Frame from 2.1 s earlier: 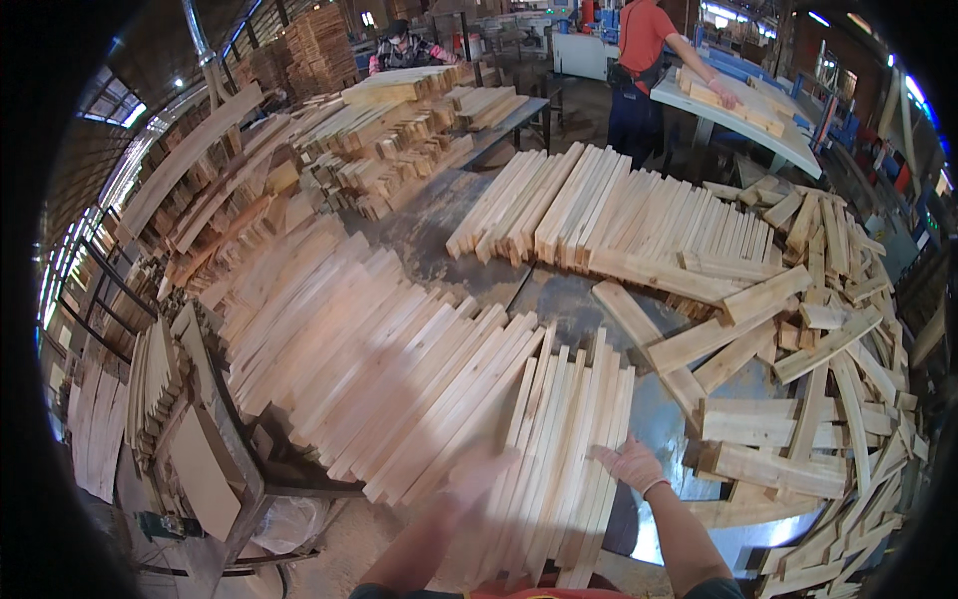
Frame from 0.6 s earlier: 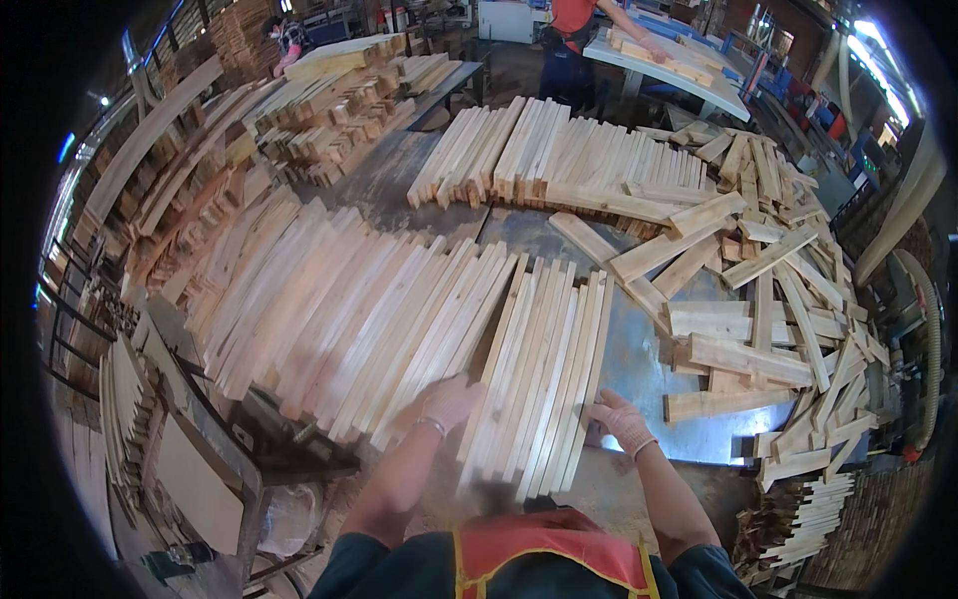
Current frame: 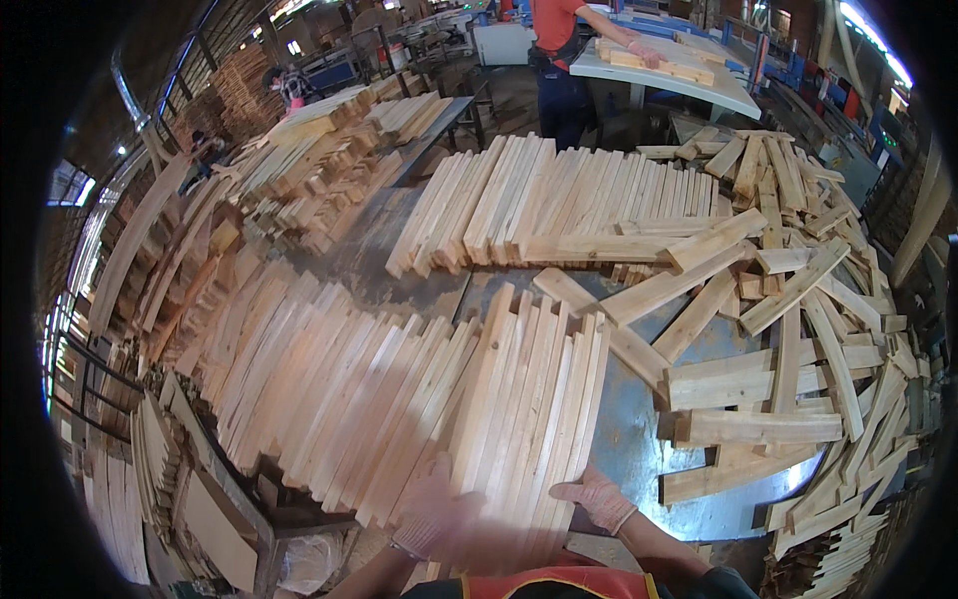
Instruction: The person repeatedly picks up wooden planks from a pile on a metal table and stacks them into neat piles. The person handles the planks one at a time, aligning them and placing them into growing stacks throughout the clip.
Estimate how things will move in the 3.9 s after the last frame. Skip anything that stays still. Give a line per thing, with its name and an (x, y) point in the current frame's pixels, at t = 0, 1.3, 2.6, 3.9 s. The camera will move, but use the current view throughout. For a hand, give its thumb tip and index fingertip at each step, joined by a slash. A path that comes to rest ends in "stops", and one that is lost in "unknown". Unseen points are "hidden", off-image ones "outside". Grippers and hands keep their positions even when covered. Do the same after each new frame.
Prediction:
bundle of wooden planks: (524, 427) (577, 195) stops
wooden plank: (602, 329) (602, 329) (466, 411) hidden
wooden plank: (674, 282) (671, 283) (555, 382) hidden
wooden plank: (602, 249) (602, 249) (602, 249) (619, 298)
left hand: (482, 499)/(437, 459) (520, 336)/(511, 306) (433, 487)/(422, 457) (577, 271)/(573, 234)
right hand: (551, 489)/(551, 465) (620, 300)/(620, 255) (595, 431)/(610, 397) (618, 276)/(625, 262)

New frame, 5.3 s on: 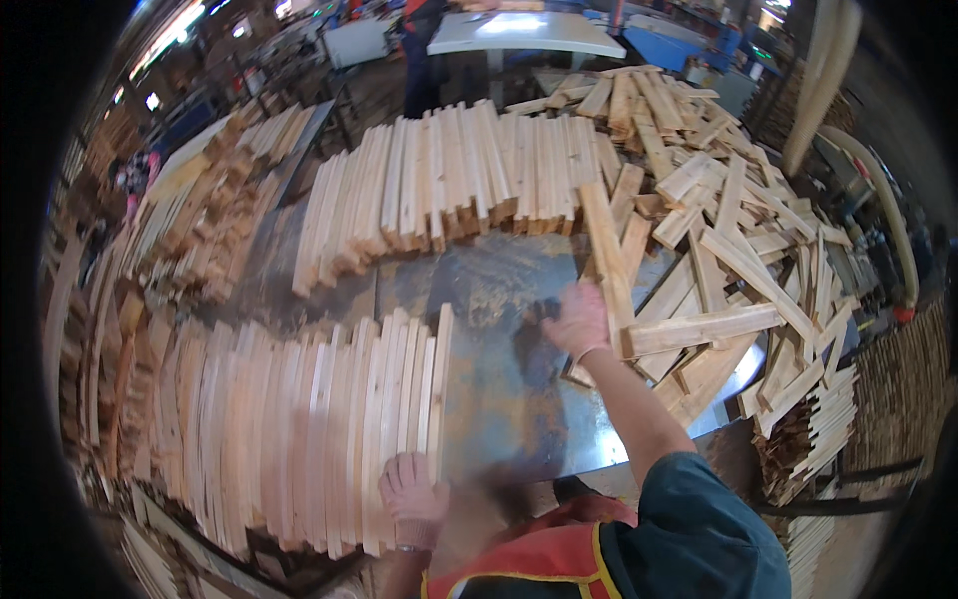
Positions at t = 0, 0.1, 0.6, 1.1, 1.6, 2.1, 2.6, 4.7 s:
wooden plank: (606, 262) (613, 241) (521, 332) (481, 372) (426, 443) hidden hidden hidden
wooden plank: (704, 328) (704, 328) (685, 358) (645, 386) (452, 439) (450, 412) (433, 380) hidden
left hand: (445, 483)/(423, 456) (460, 476)/(437, 441) (531, 407)/(500, 367) (484, 459)/(459, 428) (349, 540)/(335, 543) (396, 515)/(365, 509) (443, 418)/(425, 417) (388, 358)/(349, 328)
right hand: (546, 325)/(564, 306) (592, 311)/(618, 284) (724, 351)/(732, 353) (644, 392)/(648, 384) (452, 440)/(454, 428) (460, 326)/(463, 299) (484, 333)/(479, 309) (464, 319)/(468, 287)

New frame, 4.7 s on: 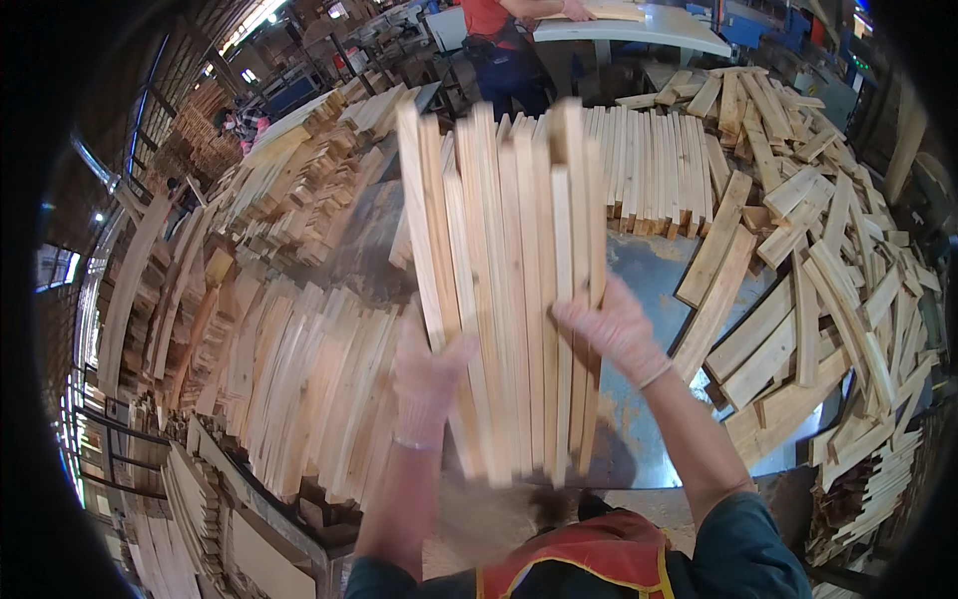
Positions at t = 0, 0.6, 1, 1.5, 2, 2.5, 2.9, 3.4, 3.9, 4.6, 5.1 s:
bundle of wooden planks: (506, 292) (519, 408) (513, 417) (453, 421) (500, 405) (510, 386) (484, 269) (476, 181) (456, 179) stops
wooden plank: (716, 304) (716, 304) (716, 304) (716, 304) (716, 304) (716, 304) (716, 304) (716, 304) (706, 315) (627, 330) (531, 376)
wooden plank: (714, 237) (714, 237) (714, 237) (714, 237) (714, 237) (714, 237) (714, 237) (714, 237) (714, 237) (714, 237) (663, 312)
left hand: (466, 340)/(431, 306) (469, 445)/(468, 419) (394, 499)/(357, 487) (368, 503)/(384, 493) (422, 460)/(423, 463) (462, 448)/(451, 447) (427, 305)/(416, 299) (407, 209)/(403, 196) (542, 368)/(541, 326) (582, 427)/(586, 401) (520, 459)/(530, 454)
right hand: (550, 311)/(559, 278) (589, 453)/(591, 414) (543, 446)/(542, 425) (497, 448)/(508, 428) (563, 403)/(581, 381) (559, 399)/(581, 386) (531, 272)/(544, 278) (494, 201)/(510, 198) (691, 319)/(719, 301) (710, 286)/(727, 279) (608, 389)/(637, 361)

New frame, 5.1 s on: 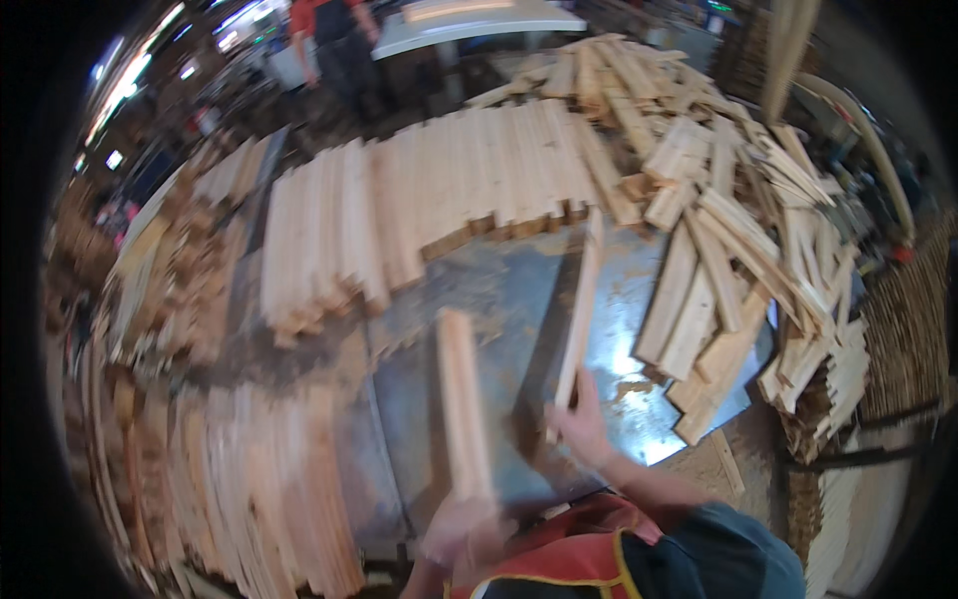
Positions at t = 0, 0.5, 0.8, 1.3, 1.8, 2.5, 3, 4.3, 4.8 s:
wooden plank: (464, 416) (411, 439) hidden hidden hidden hidden hidden hidden hidden
wooden plank: (578, 317) (424, 452) hidden hidden hidden hidden hidden hidden hidden
small bunch of wooden planks: hidden hidden (771, 260) (771, 260) (734, 260) (535, 403) (494, 399) (366, 484) (366, 490)
wooden plank: hidden hidden hidden hidden hidden (491, 402) (454, 428) (471, 427) (439, 476)
wooden plank: hidden hidden hidden hidden hidden (493, 337) (470, 388) (470, 388) (479, 403)
wooden plank: hidden hidden hidden hidden hidden (594, 486) (563, 439) stops
left hand: (487, 500)/(494, 490) (476, 528)/(481, 507) (468, 461)/(450, 438) (576, 399)/(550, 362) (689, 321)/(676, 316) (515, 481)/(495, 463) (522, 484)/(471, 454) (428, 551)/(390, 526) (455, 508)/(453, 497)
right hand: (546, 408)/(565, 370) (499, 490)/(492, 462) (612, 434)/(609, 410) (797, 256)/(803, 266) (758, 276)/(769, 263) (564, 445)/(572, 417) (504, 463)/(513, 413) (480, 485)/(474, 445) (492, 428)/(492, 389)

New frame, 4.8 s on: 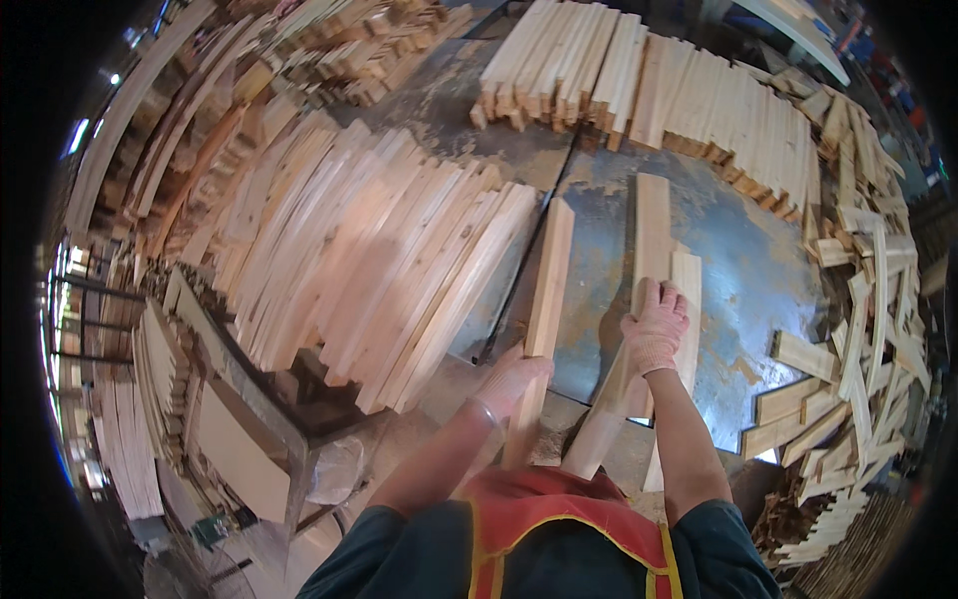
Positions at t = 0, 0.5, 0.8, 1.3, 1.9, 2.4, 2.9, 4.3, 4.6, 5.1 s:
wooden plank: (542, 326) (508, 299) (480, 307) (473, 305) hidden hidden hidden hidden hidden hidden
wooden plank: (651, 282) (667, 277) (532, 322) (476, 319) hidden hidden hidden hidden hidden hidden
wooden plank: (617, 401) (617, 401) (617, 401) (624, 359) (438, 208) (826, 359) hidden hidden hidden hidden
wooden plank: (681, 359) (681, 359) (681, 359) (681, 359) (681, 359) (681, 359) (679, 377) (504, 282) (505, 307) (505, 307)
wooden plank: hidden hidden hidden hidden hidden hidden hidden (840, 309) (813, 302) (710, 335)
left hand: (547, 363)/(549, 353) (487, 334)/(483, 309) (416, 403)/(403, 385) (390, 396)/(404, 396) (404, 370)/(413, 345) (681, 432)/(695, 412) (750, 374)/(757, 328) (519, 318)/(491, 278) (640, 360)/(631, 304) (687, 381)/(666, 342)
right hand: (631, 314)/(654, 281) (658, 294)/(676, 260) (538, 334)/(551, 310) (621, 374)/(659, 357) (471, 323)/(485, 312) (761, 391)/(770, 368) (828, 392)/(837, 384) (828, 334)/(839, 338) (819, 295)/(817, 298) (683, 371)/(684, 348)

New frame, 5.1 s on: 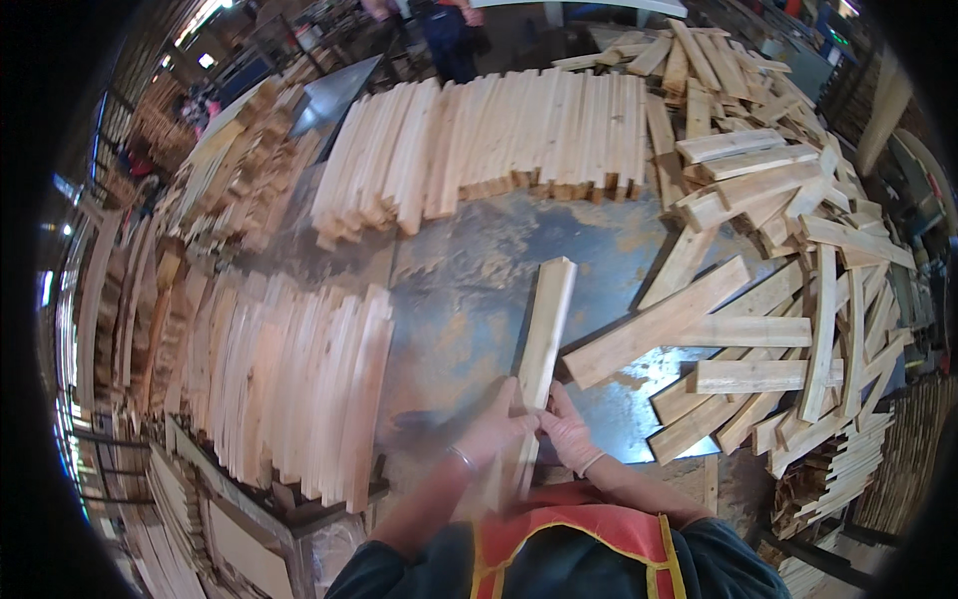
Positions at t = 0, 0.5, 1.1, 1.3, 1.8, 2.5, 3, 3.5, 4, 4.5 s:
wooden plank: (536, 367) (436, 372) (390, 394) (390, 394) (390, 394) hidden hidden hidden hidden hidden
wooden plank: (656, 320) (656, 320) (678, 314) (682, 301) (564, 365) (381, 401) (391, 399) (391, 399) hidden hidden
wooden plank: (822, 332) (822, 332) (826, 323) (826, 327) (630, 406) (398, 406) (405, 412) (405, 412) hidden hidden
wooden plank: hidden hidden (737, 239) (737, 239) (737, 239) (654, 272) (610, 302) (572, 337) (401, 413) (419, 369)
wooden plank: (678, 265) (678, 265) (678, 265) (678, 265) (678, 265) (678, 265) (668, 268) (601, 338) (433, 376) (424, 378)
wooden plank: (733, 331) (733, 331) (733, 331) (733, 331) (733, 331) (733, 331) (733, 331) (733, 331) (733, 331) (712, 322)
left hand: (538, 415)/(520, 381) (433, 419)/(414, 409) (595, 393)/(586, 336) (615, 379)/(603, 329) (534, 467)/(530, 431) (405, 438)/(375, 409) (571, 411)/(541, 365) (551, 457)/(540, 426) (457, 491)/(425, 460) (425, 459)/(419, 432)
right hand: (534, 406)/(539, 381) (491, 416)/(502, 391) (803, 358)/(826, 351) (804, 354)/(823, 346) (576, 447)/(584, 429) (649, 344)/(675, 317) (678, 266)/(690, 266) (567, 414)/(573, 397) (433, 418)/(465, 389) (677, 350)/(674, 309)

